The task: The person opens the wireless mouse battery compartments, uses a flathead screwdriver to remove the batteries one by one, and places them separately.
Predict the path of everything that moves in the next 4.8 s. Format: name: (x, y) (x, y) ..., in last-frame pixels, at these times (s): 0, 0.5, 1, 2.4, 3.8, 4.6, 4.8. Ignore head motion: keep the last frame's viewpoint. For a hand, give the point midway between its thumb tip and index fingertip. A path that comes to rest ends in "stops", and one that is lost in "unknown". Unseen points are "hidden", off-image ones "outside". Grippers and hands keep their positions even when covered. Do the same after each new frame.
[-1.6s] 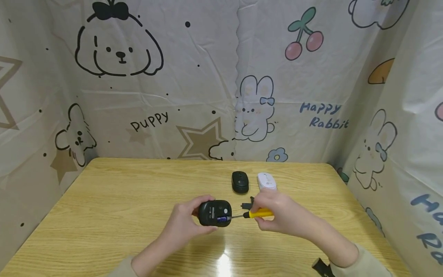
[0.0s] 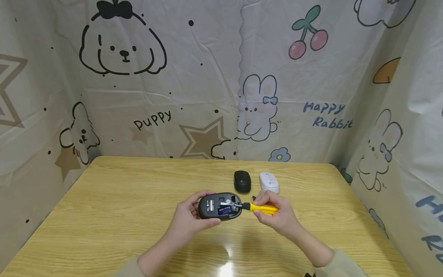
yellow-handled flathead screwdriver: (251, 207) (250, 206) (254, 204) (281, 184) (301, 191) (303, 198) (303, 198)
right hand: (253, 207) (250, 206) (254, 203) (279, 185) (299, 191) (302, 197) (302, 198)

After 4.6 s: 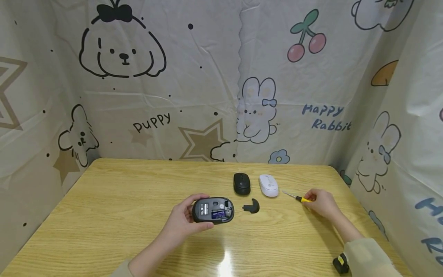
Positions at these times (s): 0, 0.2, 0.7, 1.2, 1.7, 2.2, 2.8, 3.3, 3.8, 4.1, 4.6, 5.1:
black wireless mouse: (213, 210) (214, 211) (213, 211) (214, 211) (213, 211) (216, 211) (218, 210) stops
yellow-handled flathead screwdriver: (302, 200) (303, 200) (304, 203) (310, 205) stops
purple battery: (221, 214) (221, 215) (221, 215) (221, 215) (221, 215) (223, 215) (226, 214) (228, 214) (231, 216) (231, 216) (232, 216) (236, 212)
left hand: (211, 208) (212, 208) (211, 209) (212, 208) (212, 208) (214, 208) (216, 208) stops
right hand: (302, 199) (302, 200) (301, 198) (297, 186) (294, 177) (284, 176) (267, 189) (249, 205) (240, 214) (238, 215) (237, 213) (243, 211)

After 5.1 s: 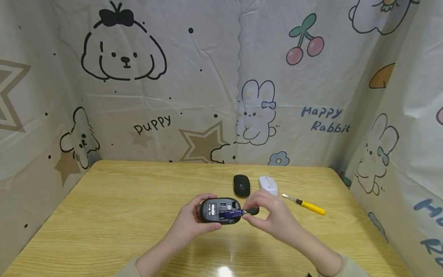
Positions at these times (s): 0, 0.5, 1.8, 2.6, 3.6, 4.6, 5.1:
black wireless mouse: (220, 211) (216, 206) stops
purple battery: (235, 213) (250, 204) (270, 198) (273, 206) stops
left hand: (219, 208) (214, 204) (214, 199) (217, 199) (211, 201) (207, 183) (212, 170)
right hand: (243, 212) (257, 203) (274, 197) (277, 203) (277, 206) (279, 194) (273, 179)

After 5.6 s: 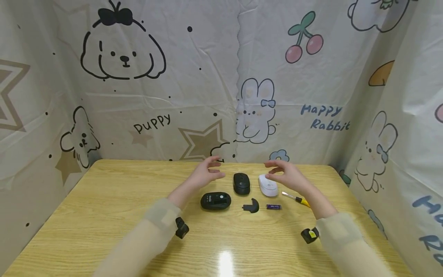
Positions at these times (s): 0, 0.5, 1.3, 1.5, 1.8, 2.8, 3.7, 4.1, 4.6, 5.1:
black wireless mouse: (242, 183) (242, 183) (242, 183) (241, 184) (241, 184) (239, 179) (238, 176) (236, 177) (234, 178) (233, 181)
left hand: (223, 164) (228, 164) (234, 174) (236, 175) (238, 177) (234, 172) (232, 169) (230, 170) (226, 170) (224, 173)
right hand: (263, 169) (253, 167) (245, 176) (244, 177) (244, 178) (242, 173) (244, 171) (242, 172) (241, 173) (240, 177)

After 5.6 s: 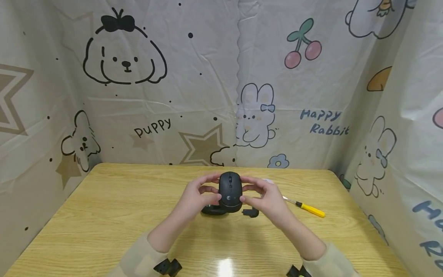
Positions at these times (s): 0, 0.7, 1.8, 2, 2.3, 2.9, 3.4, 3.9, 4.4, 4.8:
black wireless mouse: (230, 192) (228, 206) (226, 208) (226, 209) (226, 209) (226, 211) (225, 211) (226, 210) (224, 213) (224, 216)
left hand: (221, 184) (218, 200) (217, 204) (216, 203) (216, 202) (218, 204) (218, 206) (218, 208) stops
right hand: (239, 187) (237, 201) (237, 202) (236, 203) (236, 204) (235, 206) stops

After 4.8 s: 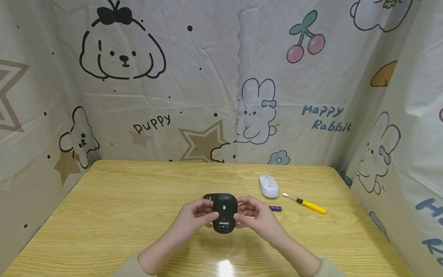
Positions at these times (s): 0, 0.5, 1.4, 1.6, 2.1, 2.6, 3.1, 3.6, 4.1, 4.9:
black wireless mouse: (224, 214) (224, 218) (221, 227) (221, 233) (222, 242) (223, 247) (227, 239) (230, 229) (230, 224) (229, 225)
left hand: (218, 208) (219, 209) (217, 217) (218, 222) (219, 230) (221, 234) (225, 217) (228, 223) stops
right hand: (234, 206) (233, 207) (234, 209) (233, 212) (227, 220) (229, 228) (234, 221) (239, 215) (239, 213) (233, 216)

